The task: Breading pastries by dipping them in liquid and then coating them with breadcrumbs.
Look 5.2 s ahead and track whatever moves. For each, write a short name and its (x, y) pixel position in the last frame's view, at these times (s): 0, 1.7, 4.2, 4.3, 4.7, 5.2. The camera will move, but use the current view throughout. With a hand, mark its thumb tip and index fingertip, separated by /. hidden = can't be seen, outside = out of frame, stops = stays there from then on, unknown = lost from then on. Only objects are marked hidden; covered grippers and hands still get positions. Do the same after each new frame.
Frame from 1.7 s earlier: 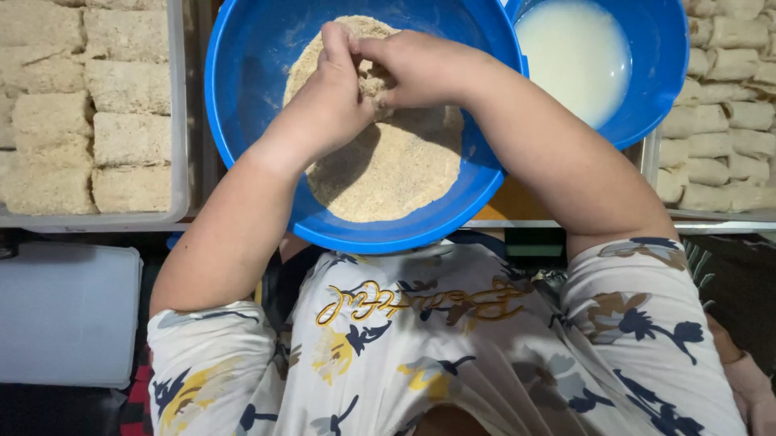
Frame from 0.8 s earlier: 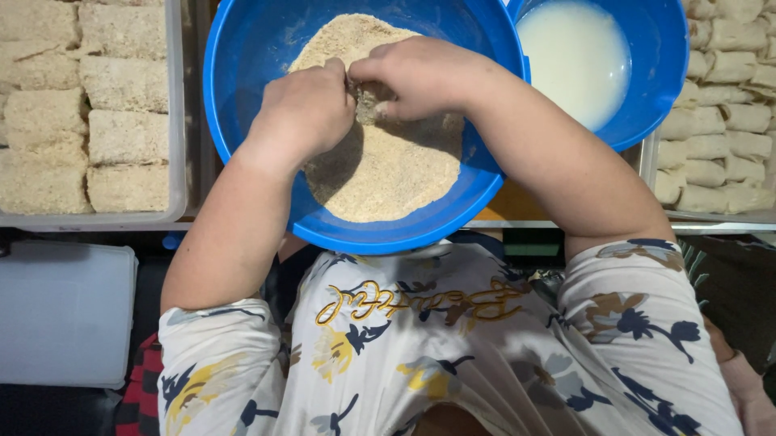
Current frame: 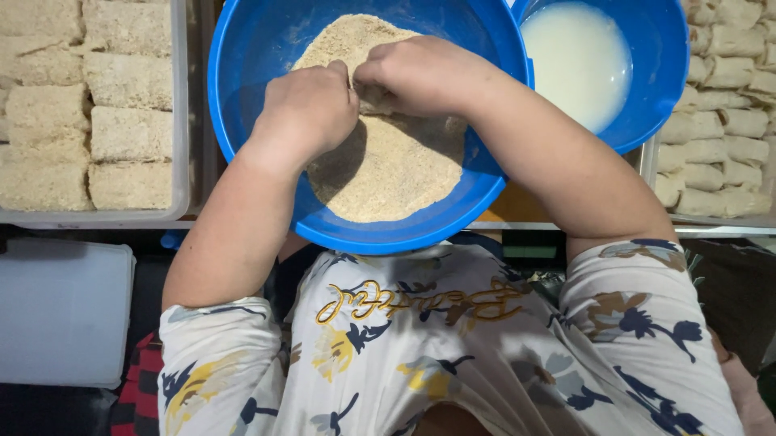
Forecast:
rolled pastry: (370, 99) (373, 59) hidden hidden hidden hidden
left hand: (347, 89)/(336, 82) (365, 60)/(371, 33) unknown
right hand: (381, 106)/(368, 88) (401, 68)/(388, 35) (391, 123)/(377, 98) (391, 122)/(377, 98) (393, 123)/(376, 95) (418, 107)/(378, 92)

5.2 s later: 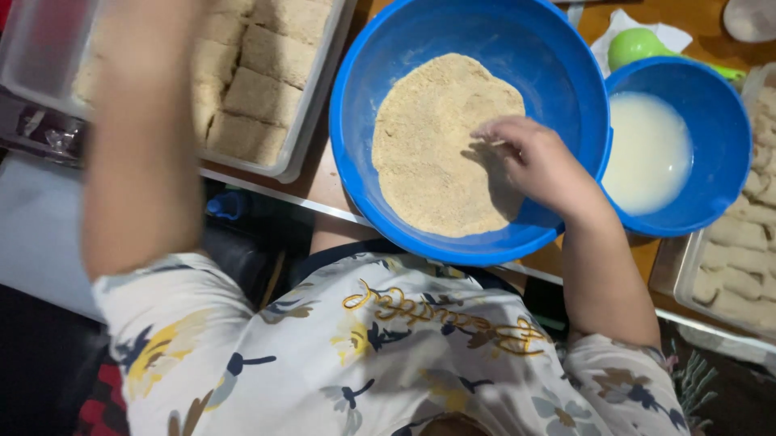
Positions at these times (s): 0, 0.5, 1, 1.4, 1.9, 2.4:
left hand: (340, 22)/(360, 4) (434, 169)/(418, 166) (414, 161)/(421, 152) (409, 167)/(409, 173) (413, 161)/(412, 159) (405, 165)/(418, 165)
right hand: (507, 156)/(477, 134) (493, 148)/(487, 138) (495, 158)/(489, 151) (488, 159)/(497, 162) (488, 164)/(488, 157) (482, 161)/(480, 154)

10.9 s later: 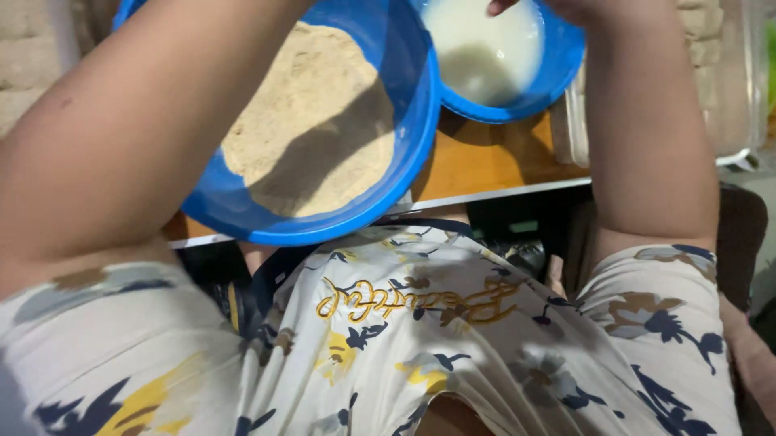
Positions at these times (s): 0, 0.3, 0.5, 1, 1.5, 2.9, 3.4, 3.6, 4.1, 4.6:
rolled pastry: hidden (345, 56) (321, 89) (315, 95) (315, 107) stops

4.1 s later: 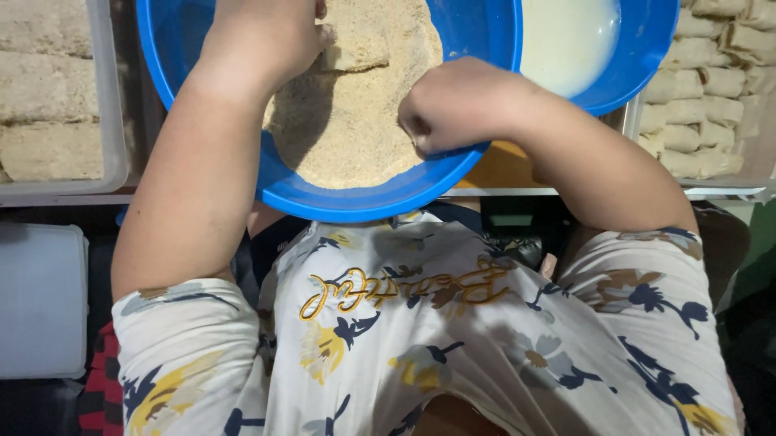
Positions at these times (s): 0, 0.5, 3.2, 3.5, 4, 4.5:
left hand: (328, 34)/(312, 15) (331, 37)/(312, 20) outside outside outside outside
right hand: (433, 140)/(429, 136) (421, 117)/(409, 104) outside outside outside outside

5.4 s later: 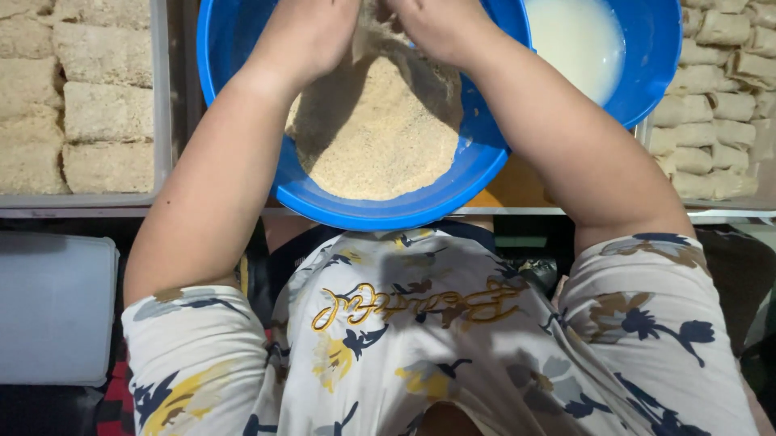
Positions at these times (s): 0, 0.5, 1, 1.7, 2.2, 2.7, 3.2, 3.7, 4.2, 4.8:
left hand: outside (382, 14)/(335, 11) (364, 8)/(316, 27) (377, 1)/(361, 24) (375, 6)/(330, 10) outside/(321, 31) outside/(327, 14) (348, 52)/(335, 40) (354, 24)/outside (328, 56)/(327, 34)
right hand: outside/(384, 8) (393, 10)/(405, 39) (387, 19)/(409, 44) (381, 11)/(377, 42) (377, 16)/(379, 22) outside/(405, 30) (408, 5)/outside (411, 35)/(378, 24) (420, 31)/(380, 5) (416, 45)/(388, 18)

